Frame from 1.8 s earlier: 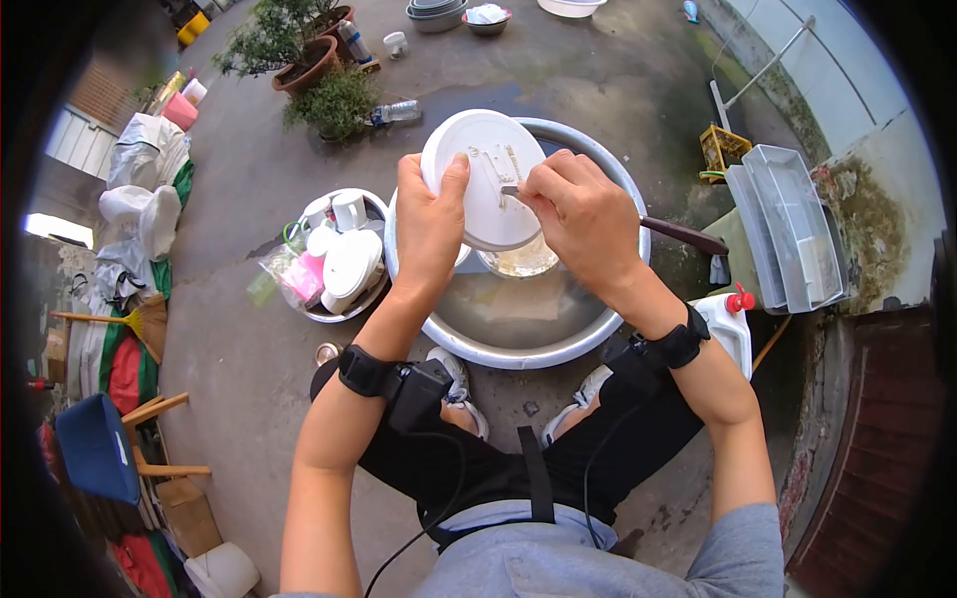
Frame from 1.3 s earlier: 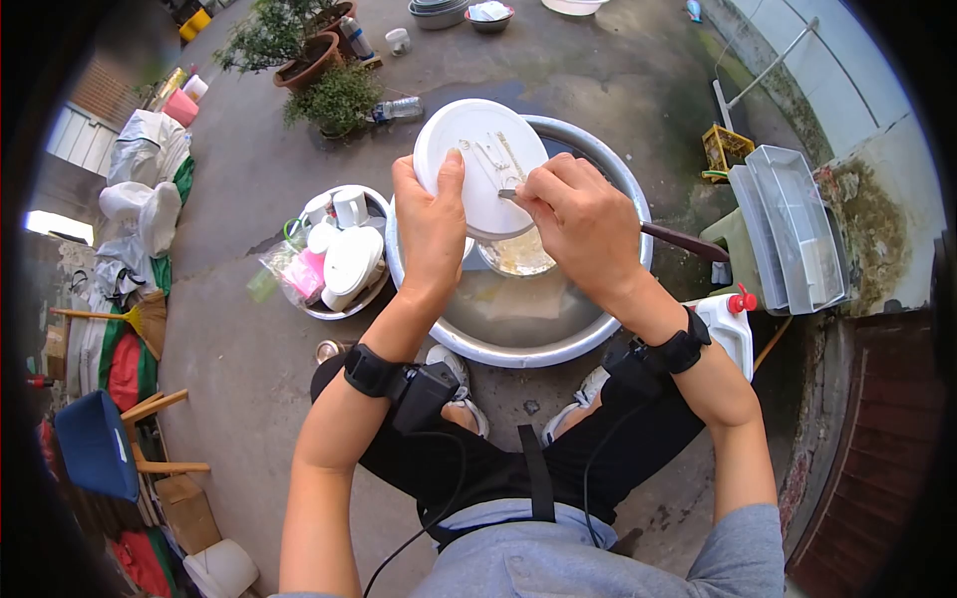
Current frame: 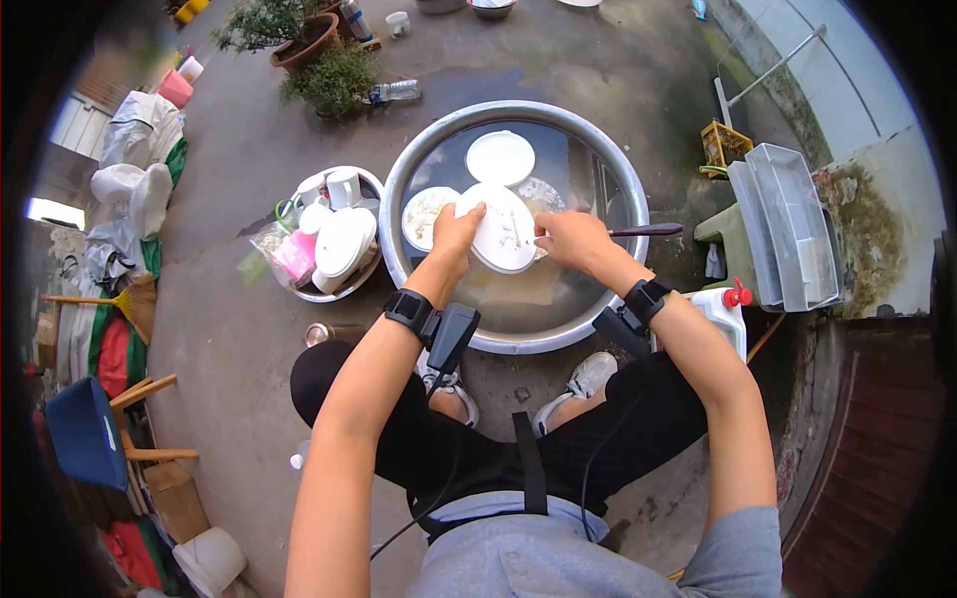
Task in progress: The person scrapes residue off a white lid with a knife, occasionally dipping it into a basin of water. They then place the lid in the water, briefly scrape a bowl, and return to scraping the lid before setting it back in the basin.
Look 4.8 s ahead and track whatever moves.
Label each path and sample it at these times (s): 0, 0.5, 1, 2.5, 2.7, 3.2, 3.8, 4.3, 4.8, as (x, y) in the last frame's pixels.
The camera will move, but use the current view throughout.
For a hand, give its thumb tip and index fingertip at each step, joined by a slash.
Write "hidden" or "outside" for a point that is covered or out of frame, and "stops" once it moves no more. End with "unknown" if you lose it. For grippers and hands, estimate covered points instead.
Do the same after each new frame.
white round plastic lid with residue: (498, 227) (508, 282) (501, 285) (499, 289) (497, 289) (501, 293) (504, 293) (512, 292) (499, 193)
knife with dark brown handle: (616, 232) (591, 294) (585, 298) (576, 306) (567, 306) (572, 302) (565, 297) (593, 275) (648, 212)
left hand: (484, 205)/(474, 206) (491, 274)/(485, 274) (483, 283)/(479, 292) (493, 286)/(482, 287) (495, 289)/(484, 288) (496, 288)/(489, 286) (501, 289)/(495, 284) (505, 285)/(499, 277) (487, 188)/(476, 180)
right hand: (537, 240)/(542, 234) (532, 291)/(538, 287) (533, 283)/(534, 278) (525, 286)/(526, 280) (517, 287)/(518, 282) (520, 285)/(521, 279) (511, 285)/(510, 277) (546, 281)/(544, 278) (564, 197)/(565, 187)

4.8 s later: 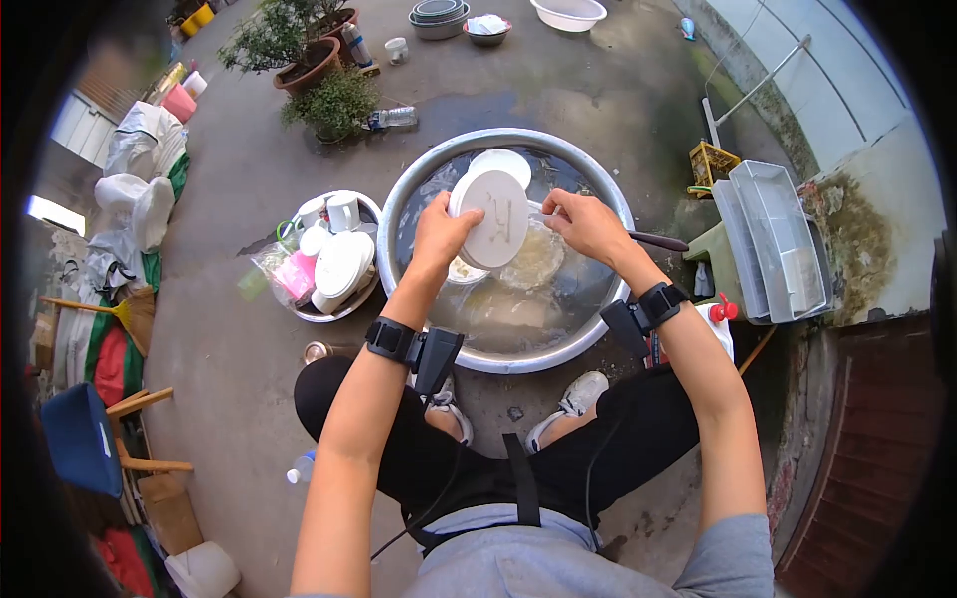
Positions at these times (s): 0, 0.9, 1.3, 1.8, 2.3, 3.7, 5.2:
white round plastic lid with residue: (490, 218) (504, 232) (507, 244) (510, 227) (536, 226) (524, 194) (504, 193)
knife with dark brown handle: (631, 233) (645, 255) (630, 246) (625, 253) (620, 259) (604, 240) (576, 212)
left hand: (479, 214)/(469, 205) (498, 199)/(500, 184) (513, 214)/(504, 215) (479, 178)/(477, 207) (483, 203)/(488, 216) (504, 178)/(503, 182) (483, 182)/(494, 171)
right hand: (552, 221)/(553, 211) (543, 216)/(547, 206) (533, 223)/(538, 211) (552, 202)/(559, 203) (572, 210)/(577, 206) (576, 181)/(576, 186) (557, 190)/(558, 191)

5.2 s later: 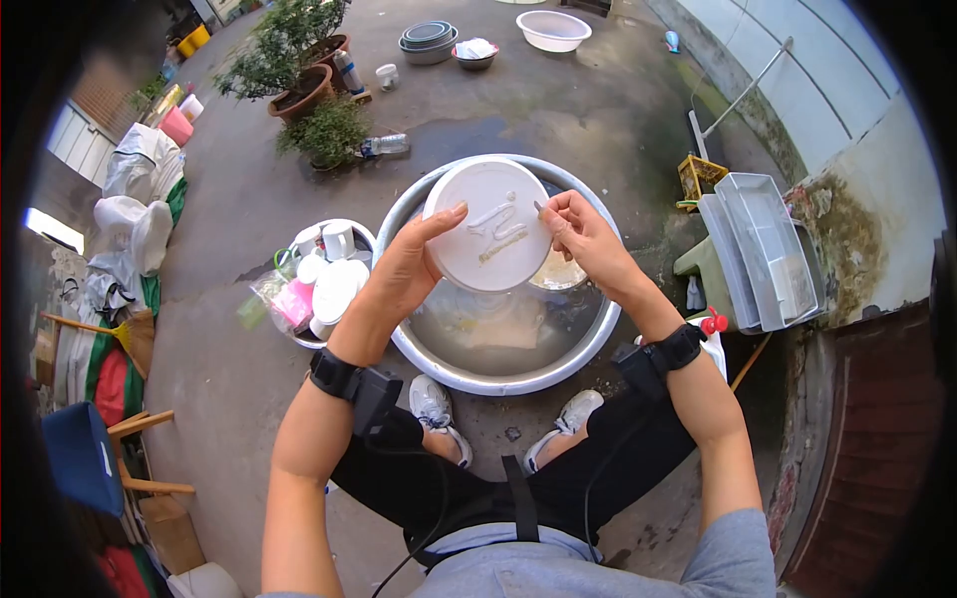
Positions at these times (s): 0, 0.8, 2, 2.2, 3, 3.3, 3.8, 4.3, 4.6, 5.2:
white round plastic lid with residue: (489, 224) (549, 230) (493, 204) (495, 204) (487, 210) (488, 211) (492, 216) (481, 208) (485, 212) (487, 216)
knife with dark brown handle: (559, 239) (677, 245) (629, 208) (622, 210) (611, 207) (606, 208) (606, 219) (613, 240) (609, 240) (597, 243)
left hand: (467, 216)/(479, 203) (544, 233)/(521, 211) (477, 204)/(471, 199) (476, 202)/(471, 197) (472, 208)/(465, 200) (474, 209)/(467, 200) (484, 219)/(475, 206) (480, 226)/(462, 200) (484, 233)/(475, 209) (488, 233)/(478, 211)
right hand: (540, 218)/(542, 219) (596, 232)/(599, 226) (548, 205)/(554, 201) (541, 208)/(547, 205) (523, 209)/(529, 203) (519, 210)/(525, 203) (518, 208)/(523, 203) (523, 208)/(534, 206) (515, 214)/(525, 212) (501, 222)/(510, 219)

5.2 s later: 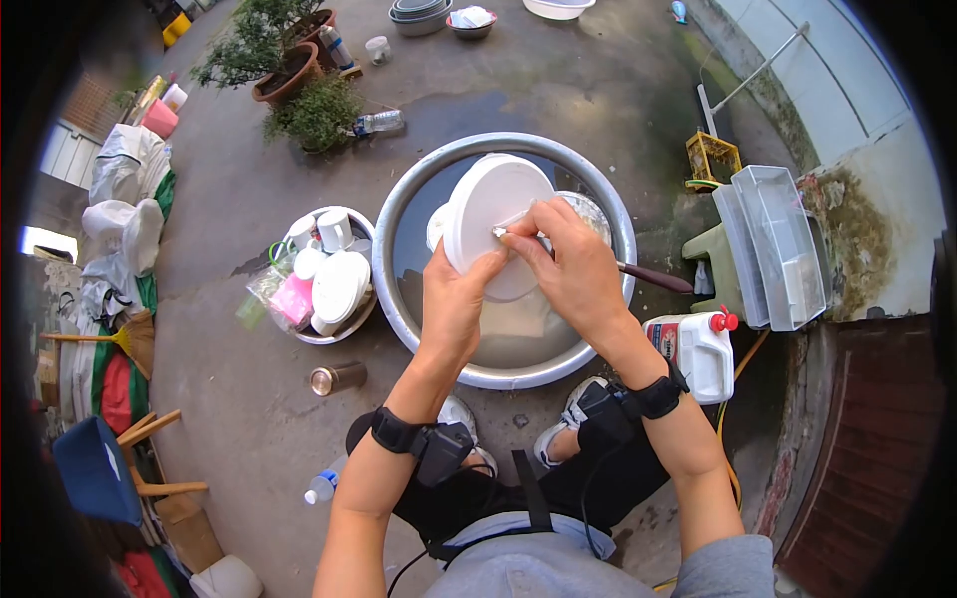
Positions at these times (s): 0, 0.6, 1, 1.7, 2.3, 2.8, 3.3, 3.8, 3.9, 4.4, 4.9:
white round plastic lid with residue: (499, 229) (496, 226) (496, 226) (496, 226) (499, 227) (500, 241) (495, 273) (529, 172) (515, 172) (505, 189) (506, 193)
knife with dark brown handle: (622, 266) (620, 278) (623, 279) (625, 277) (620, 284) (631, 268) (635, 267) (596, 261) (589, 264) (658, 241) (661, 254)
right hand: (517, 240)/(527, 236) (514, 240)/(526, 238) (517, 236)/(531, 236) (520, 236)/(533, 235) (514, 241)/(526, 240) (530, 233)/(540, 227) (532, 224)/(529, 205) (596, 167)/(576, 174) (594, 173)/(572, 181) (571, 204)/(578, 199) (568, 211)/(575, 203)

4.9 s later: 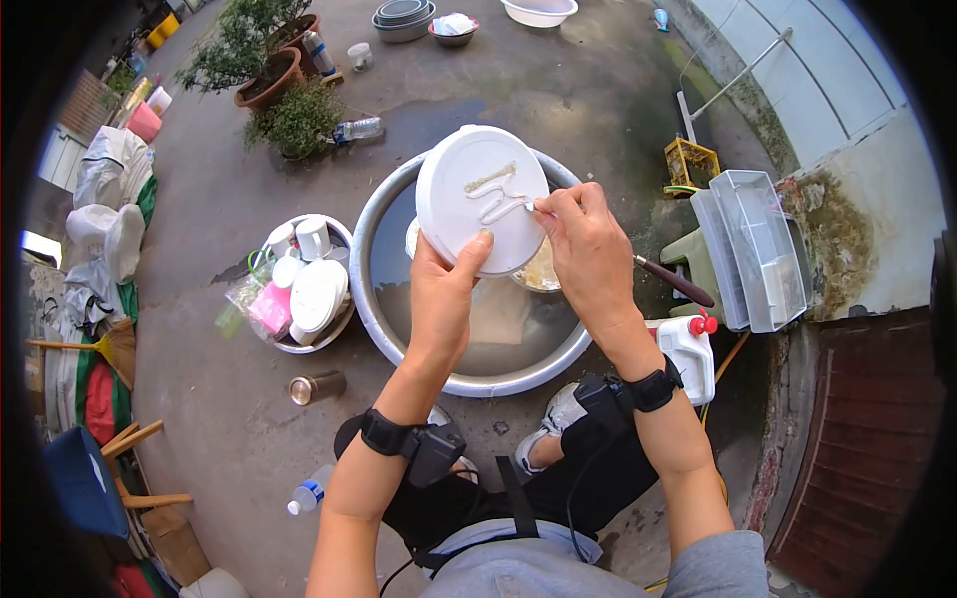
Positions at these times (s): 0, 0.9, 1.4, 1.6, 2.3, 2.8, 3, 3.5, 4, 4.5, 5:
knife with dark brown handle: (637, 259) (635, 262) (638, 247) (636, 249) (634, 250) (633, 247) (636, 247) (635, 247) (632, 247) (620, 249) (626, 243)

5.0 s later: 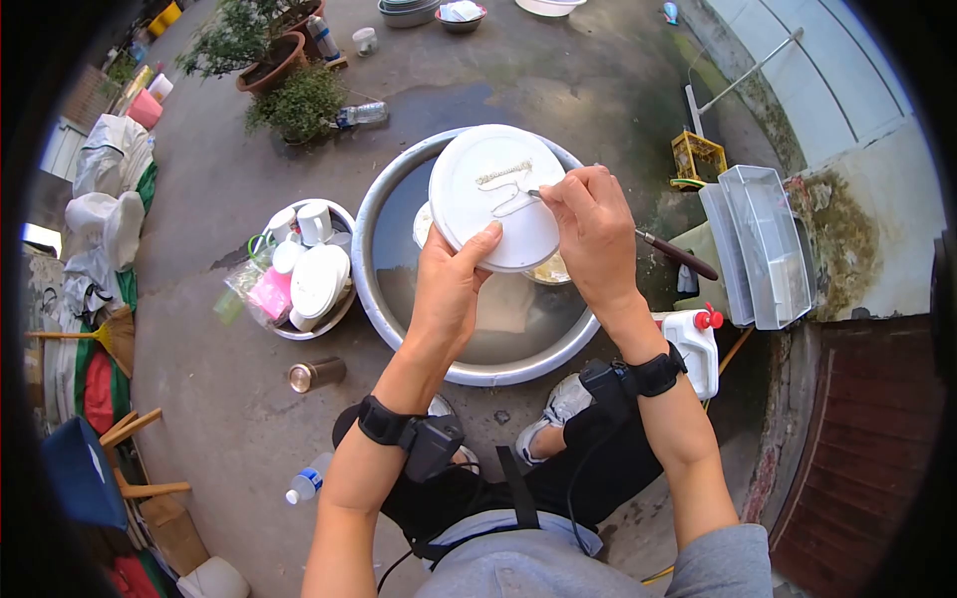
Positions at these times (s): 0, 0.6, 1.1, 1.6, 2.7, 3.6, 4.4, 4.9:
white round plastic lid with residue: (496, 197) (500, 209) (495, 215) (504, 207) (475, 289) (471, 311) stops
knife with dark brown handle: (640, 233) (629, 230) (622, 231) (633, 232) (582, 293) (556, 322) (570, 317) (572, 329)
left hand: (497, 226)/(481, 194) (497, 229)/(486, 204) (493, 230)/(484, 210) (502, 232)/(490, 204) (474, 299)/(464, 289) (463, 313)/(463, 311) (474, 313)/(455, 315) (457, 304)/(457, 305)
right hand: (554, 200)/(555, 195) (540, 218)/(537, 214) (531, 221)/(527, 214) (539, 215)/(545, 210) (510, 291)/(522, 295) (503, 326)/(488, 306) (509, 317)/(521, 314) (521, 314)/(517, 311)

